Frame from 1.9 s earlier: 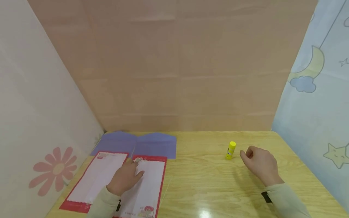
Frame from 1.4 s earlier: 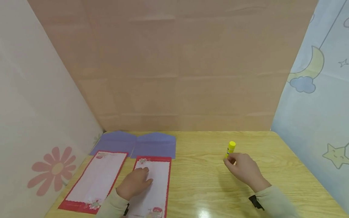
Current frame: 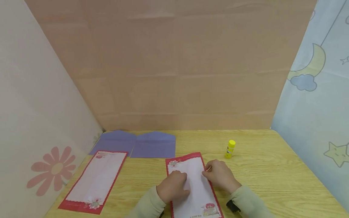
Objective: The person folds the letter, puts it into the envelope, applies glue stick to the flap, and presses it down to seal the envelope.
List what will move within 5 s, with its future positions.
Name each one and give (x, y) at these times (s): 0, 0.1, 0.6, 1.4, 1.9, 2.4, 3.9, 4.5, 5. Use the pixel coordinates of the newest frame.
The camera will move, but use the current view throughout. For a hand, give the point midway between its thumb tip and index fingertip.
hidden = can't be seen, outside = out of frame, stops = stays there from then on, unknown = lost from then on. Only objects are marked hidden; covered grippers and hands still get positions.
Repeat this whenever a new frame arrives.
red-bordered white letter paper: (192, 186) (192, 186) (193, 186) (193, 185) (194, 183) (197, 166) (198, 169) (193, 180) (195, 178)
left hand: (189, 192) (189, 192) (189, 193) (188, 192) (185, 182) (172, 161) (173, 161) (178, 163) (189, 168)
right hand: (207, 175) (206, 175) (201, 176) (196, 173) (204, 166) (214, 150) (216, 152) (209, 165) (206, 164)

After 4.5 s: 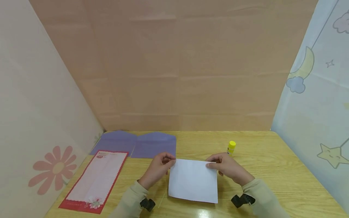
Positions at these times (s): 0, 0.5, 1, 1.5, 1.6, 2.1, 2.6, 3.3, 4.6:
red-bordered white letter paper: (193, 180) (195, 177) (192, 178) (190, 179) (189, 179) (193, 179) (195, 180) (196, 175) (198, 172)
purple envelope: (155, 146) (155, 146) (155, 146) (155, 146) (155, 146) (155, 146) (157, 146) (175, 162) (181, 167)
left hand: (178, 163) (190, 168) (193, 171) (191, 172) (189, 171) (168, 158) (162, 162) (179, 186) (179, 176)
right hand: (209, 165) (205, 164) (201, 161) (201, 168) (202, 170) (205, 172) (208, 174) (211, 169) (212, 161)

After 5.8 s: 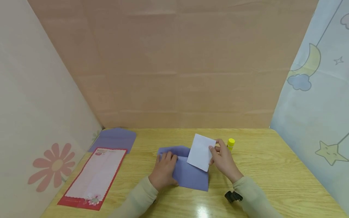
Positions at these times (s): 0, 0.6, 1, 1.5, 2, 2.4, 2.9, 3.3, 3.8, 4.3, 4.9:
red-bordered white letter paper: (201, 153) (196, 149) (190, 151) (186, 154) (185, 156) (188, 155) (200, 143) (198, 144) hidden hidden hidden
purple envelope: (184, 169) (186, 169) (187, 170) (187, 170) (187, 170) (190, 171) (193, 155) (191, 156) (194, 161) (195, 162) (196, 175)
left hand: (180, 175) (181, 175) (182, 175) (182, 175) (183, 174) (184, 169) (178, 164) (179, 166) (180, 167) (180, 169) (176, 162)
right hand: (213, 147) (206, 141) (198, 147) (195, 154) (191, 158) (194, 159) (205, 149) (204, 152) (201, 155) (201, 155) (197, 165)

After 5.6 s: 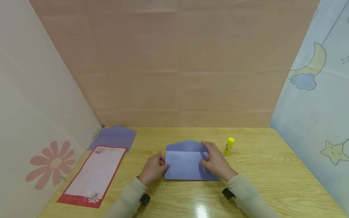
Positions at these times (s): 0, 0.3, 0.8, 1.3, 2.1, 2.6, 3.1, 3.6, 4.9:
yellow glue stick: (229, 147) (229, 147) (229, 147) (228, 147) (226, 146) (202, 155) (191, 161) (190, 158) (188, 163)
yellow glue stick cap: (231, 140) (231, 140) (231, 140) (230, 140) (228, 138) (197, 145) (184, 150) stops
left hand: (169, 167) (169, 170) (178, 176) (178, 178) (179, 171) (192, 155) (192, 154) (191, 152) (190, 151)
right hand: (204, 153) (204, 153) (225, 139) (234, 147) (229, 149) (203, 159) (191, 164) (190, 164) (187, 168)

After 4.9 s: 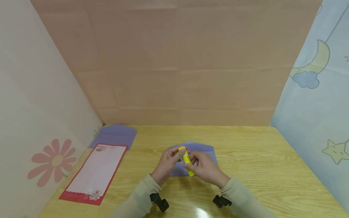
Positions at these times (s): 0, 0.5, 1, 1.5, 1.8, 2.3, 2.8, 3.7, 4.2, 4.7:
yellow glue stick: (188, 162) (186, 162) (186, 162) (186, 161) (186, 160) (187, 158) (187, 165) (185, 170) (184, 166) (185, 165)
yellow glue stick cap: (182, 150) (180, 150) (181, 149) (181, 149) (181, 149) (185, 146) (184, 152) (173, 156) stops
left hand: (190, 150) (188, 149) (187, 149) (186, 149) (187, 149) (191, 156) (189, 153) (180, 161) (178, 160) (183, 158)
right hand: (188, 167) (184, 165) (184, 166) (184, 169) (186, 168) (184, 162) (186, 170) (184, 176) (181, 172) (183, 171)

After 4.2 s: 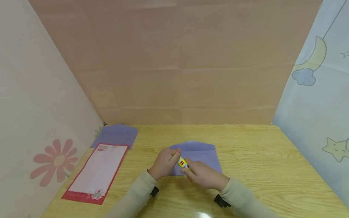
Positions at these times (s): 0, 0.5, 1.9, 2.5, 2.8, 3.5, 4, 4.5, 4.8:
yellow glue stick: (185, 166) (186, 164) (187, 161) (188, 159) (192, 165) (196, 161) (197, 158) (197, 159) (196, 154)
yellow glue stick cap: (174, 154) (175, 153) (180, 150) (181, 152) (183, 153) (171, 144) (176, 146) (177, 147) (163, 150)
left hand: (179, 159) (184, 158) (188, 151) (188, 150) (190, 151) (175, 140) (180, 142) (180, 143) (172, 152)
right hand: (182, 172) (184, 171) (185, 166) (187, 169) (191, 171) (193, 166) (193, 162) (192, 164) (196, 159)

